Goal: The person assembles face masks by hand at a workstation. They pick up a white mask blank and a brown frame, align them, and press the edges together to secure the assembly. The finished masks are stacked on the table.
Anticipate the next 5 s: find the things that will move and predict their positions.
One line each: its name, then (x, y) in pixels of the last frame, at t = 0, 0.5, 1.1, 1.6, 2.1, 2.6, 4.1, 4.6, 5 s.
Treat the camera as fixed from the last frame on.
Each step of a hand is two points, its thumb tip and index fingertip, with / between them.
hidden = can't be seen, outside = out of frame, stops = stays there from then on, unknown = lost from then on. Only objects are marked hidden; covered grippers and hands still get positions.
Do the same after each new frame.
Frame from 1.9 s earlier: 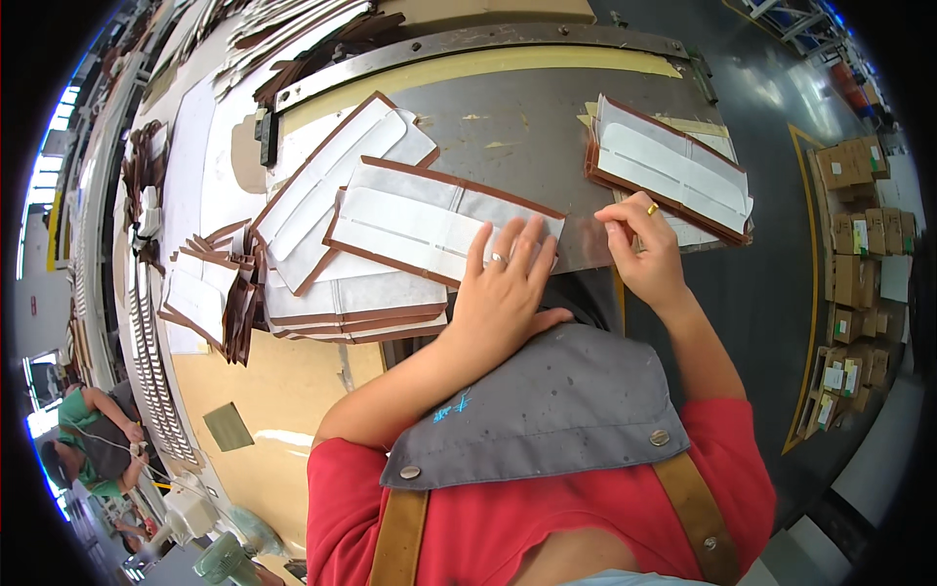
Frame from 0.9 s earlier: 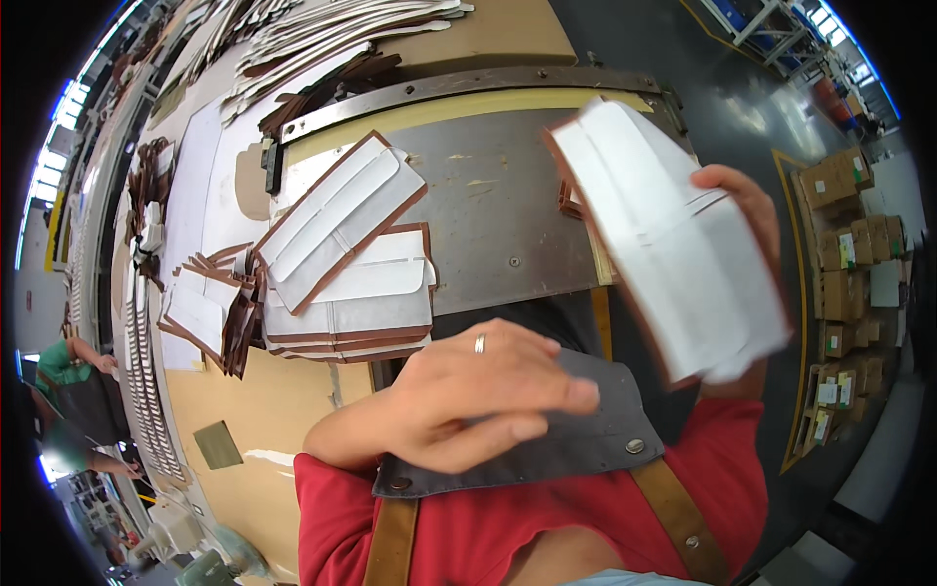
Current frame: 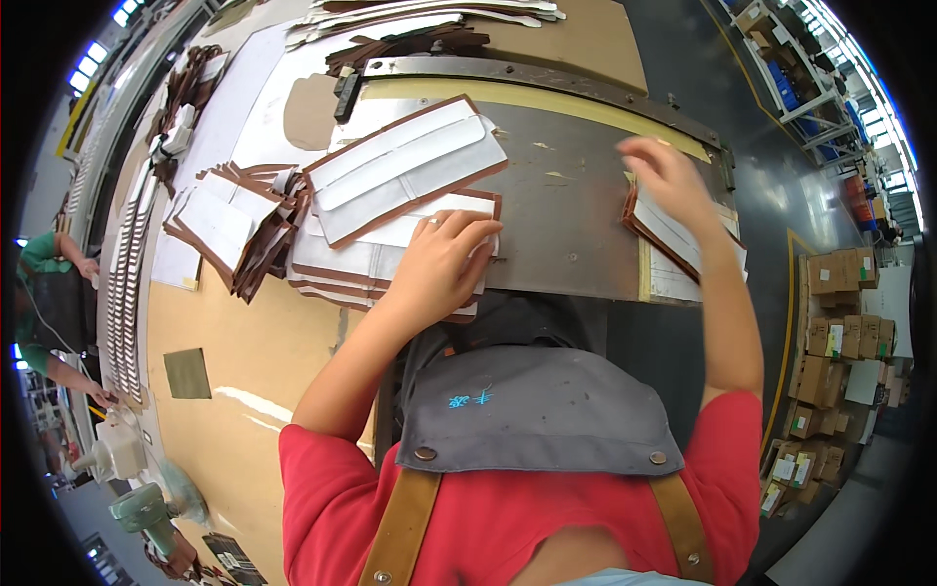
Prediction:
white-lined brown panel: (406, 168) (432, 155) (490, 118) (499, 131) (505, 126) (491, 115) stops
left hand: (484, 250)/(497, 228) (484, 249)/(489, 217) (458, 127)/(447, 100) (471, 136)/(461, 102) (473, 136)/(464, 102) (457, 122)/(455, 94) (457, 124)/(451, 94) stops
right hand: (630, 162)/(627, 147) (511, 107)/(520, 98) (559, 126)/(558, 108) (483, 100)/(474, 89) (459, 79)/(455, 74) (559, 130)/(559, 111) (564, 123)/(574, 110) (571, 116)/(584, 109) (549, 133)/(556, 114)

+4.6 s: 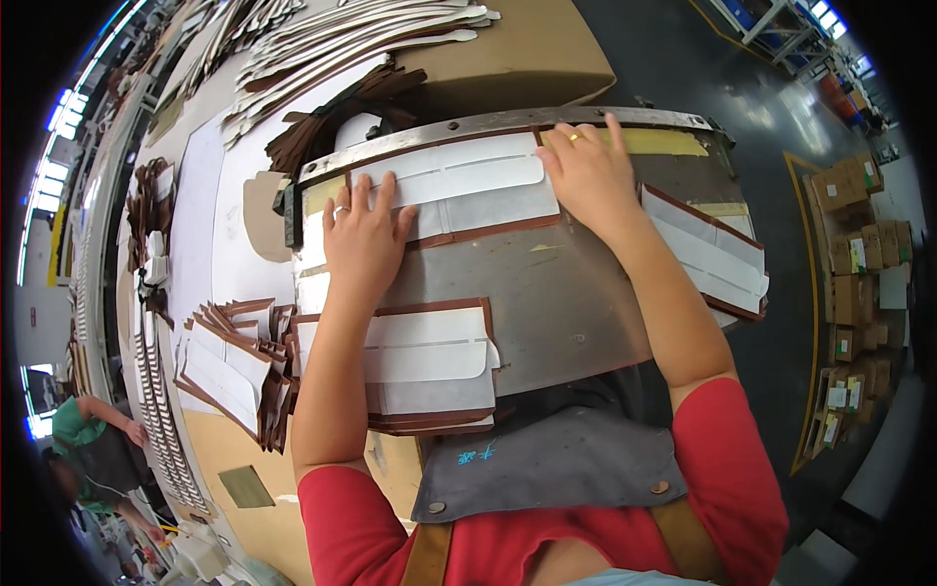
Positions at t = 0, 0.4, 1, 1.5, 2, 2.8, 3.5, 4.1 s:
white-lined brown panel: (451, 188) (436, 193) (425, 203) (428, 214) (433, 218) (432, 236) (416, 238) (414, 211)
left hand: (405, 209)/(386, 174) (411, 208)/(392, 174) (414, 214)/(385, 185) (385, 195)/(360, 166) (381, 199)/(381, 174) (385, 211)/(386, 181) (371, 180)/(315, 149) (414, 220)/(406, 187)
right hand: (537, 156)/(549, 139) (518, 189)/(519, 161) (523, 196)/(521, 164) (456, 158)/(445, 143) (490, 168)/(489, 156) (559, 162)/(544, 154) (442, 189)/(450, 179) (488, 223)/(495, 231)

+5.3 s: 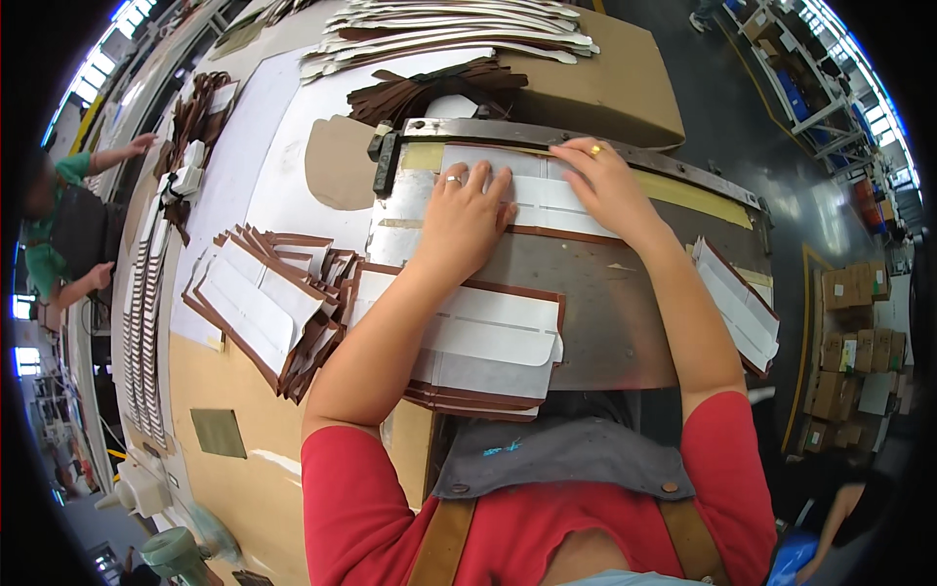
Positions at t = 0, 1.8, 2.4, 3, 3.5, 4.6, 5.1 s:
white-lined brown panel: (539, 192) (743, 307) stops
white-lined brown panel: (457, 331) (510, 252) (526, 222) (523, 190) (525, 190) (525, 208) (527, 206)
stack of white-lined brown panels: (466, 401) (513, 321) (494, 326) (493, 348) stops
left hand: (509, 204)/(504, 170) (549, 281)/(564, 239) (543, 359)/(560, 330) (486, 195)/(478, 157) (488, 191)/(484, 155) (472, 181)/(457, 156) (465, 164)/(445, 131)
right hand: (567, 176)/(556, 153) (762, 282)/(761, 271) (611, 185)/(614, 185) (596, 185)/(597, 170) (597, 197)/(598, 174) (492, 163)/(480, 151) (566, 184)/(567, 174)

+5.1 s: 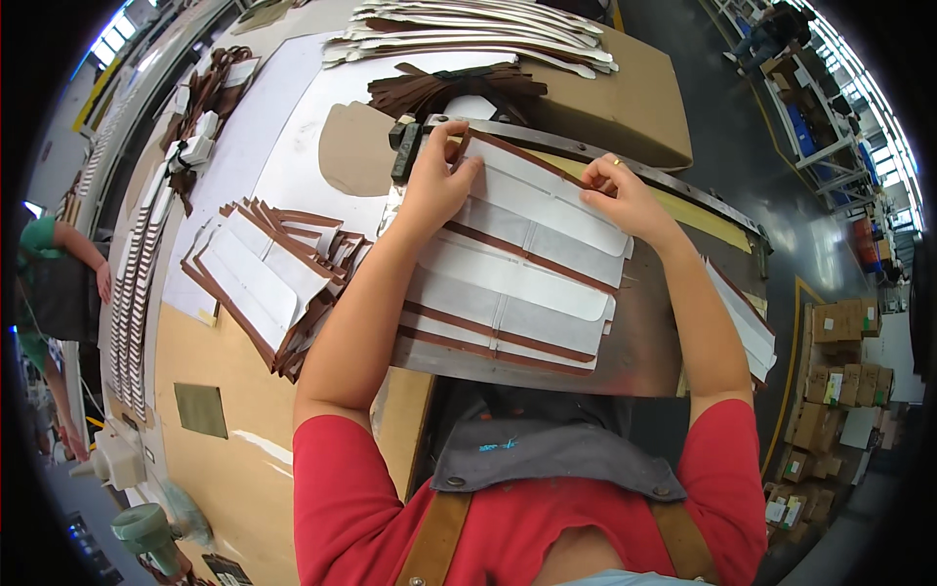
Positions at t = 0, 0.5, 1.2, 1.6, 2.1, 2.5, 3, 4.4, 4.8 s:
white-lined brown panel: (537, 209) (542, 227) (555, 162) (533, 187) (544, 193) (543, 200) (541, 201) (528, 187) (544, 189)
left hand: (481, 162)/(464, 128) (500, 170)/(492, 129) (497, 173)/(502, 134) (497, 197)/(505, 170) (507, 197)/(514, 166) (507, 200)/(515, 171) (508, 204)/(491, 168) (487, 179)/(454, 138) (498, 198)/(483, 169)
right hand: (577, 192)/(578, 182) (501, 141)/(506, 143) (586, 192)/(578, 205) (584, 207)/(586, 186) (591, 211)/(593, 184) (591, 214)/(591, 189) (505, 162)/(496, 147) (647, 189)/(641, 173) (607, 222)/(613, 219)

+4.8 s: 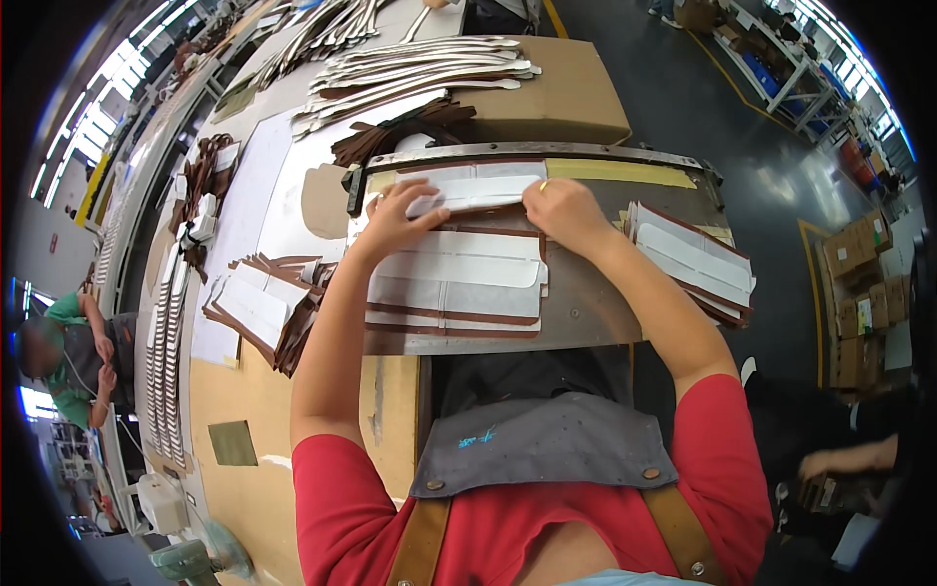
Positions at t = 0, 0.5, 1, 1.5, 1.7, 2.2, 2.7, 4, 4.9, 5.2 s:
white-lined brown panel: (471, 190) (504, 187) (541, 201) (550, 211) (556, 211) (669, 250) (678, 257) (703, 263) stops
white-lined brown panel: (449, 275) (449, 275) (449, 275) (449, 275) (449, 275) (449, 275) (449, 275) (451, 241) (464, 200) (461, 198)
stack of white-lined brown panels: (445, 322) (445, 322) (445, 322) (445, 322) (445, 322) (445, 322) (445, 322) (434, 313) (453, 304) (453, 304)
left hand: (437, 209)/(424, 190) (394, 160)/(402, 152) (434, 174)/(442, 162) (426, 180)/(434, 167) (430, 181)/(439, 172) (439, 225)/(440, 202) (461, 306)/(468, 288) (473, 358)/(488, 334) (427, 205)/(424, 178) (424, 206)/(423, 180)
right hand: (531, 201)/(537, 197) (603, 164)/(594, 153) (645, 171)/(636, 166) (642, 194)/(641, 163) (648, 196)/(648, 170) (747, 269)/(745, 270) (648, 222)/(648, 214) (500, 206)/(505, 205) (529, 190)/(526, 171) (533, 191)/(530, 169)

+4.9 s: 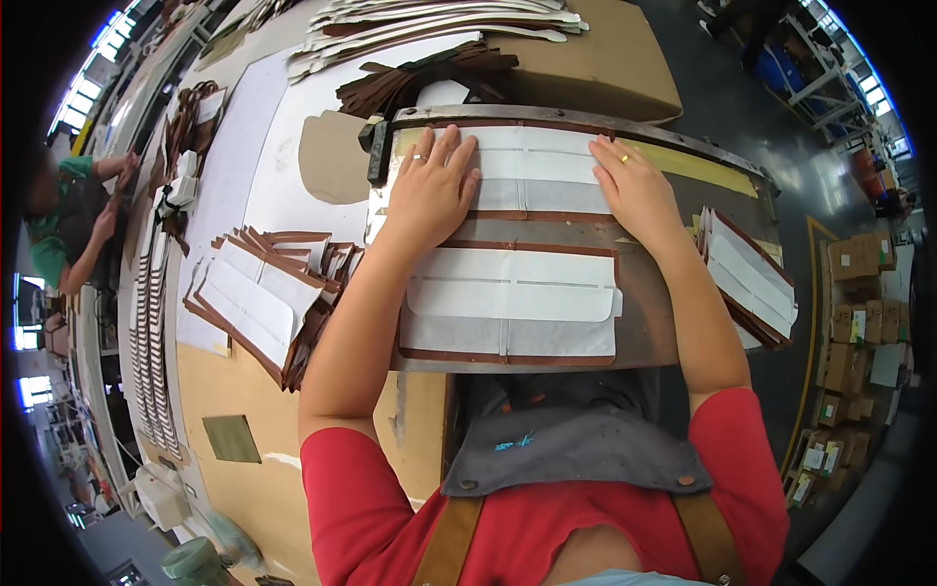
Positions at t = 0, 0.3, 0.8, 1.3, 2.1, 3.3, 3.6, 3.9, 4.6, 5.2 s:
white-lined brown panel: (523, 173) (518, 171) (519, 170) (520, 172) (517, 177) (518, 194) (528, 194) (553, 184) (592, 220) (484, 185)
left hand: (471, 173)/(467, 138) (468, 173)/(467, 140) (461, 164)/(472, 133) (460, 167)/(469, 143) (454, 172)/(460, 145) (445, 156)/(443, 118) (451, 149)/(454, 125) (477, 125)/(474, 122) (552, 132)/(542, 127) (521, 200)/(526, 168)
right hand: (596, 170)/(593, 146) (600, 172)/(598, 145) (606, 170)/(606, 144) (598, 187)/(596, 158) (565, 166)/(556, 143) (612, 193)/(613, 173) (636, 182)/(628, 178) (636, 162)/(640, 160) (572, 123)/(583, 124) (596, 176)/(600, 193)

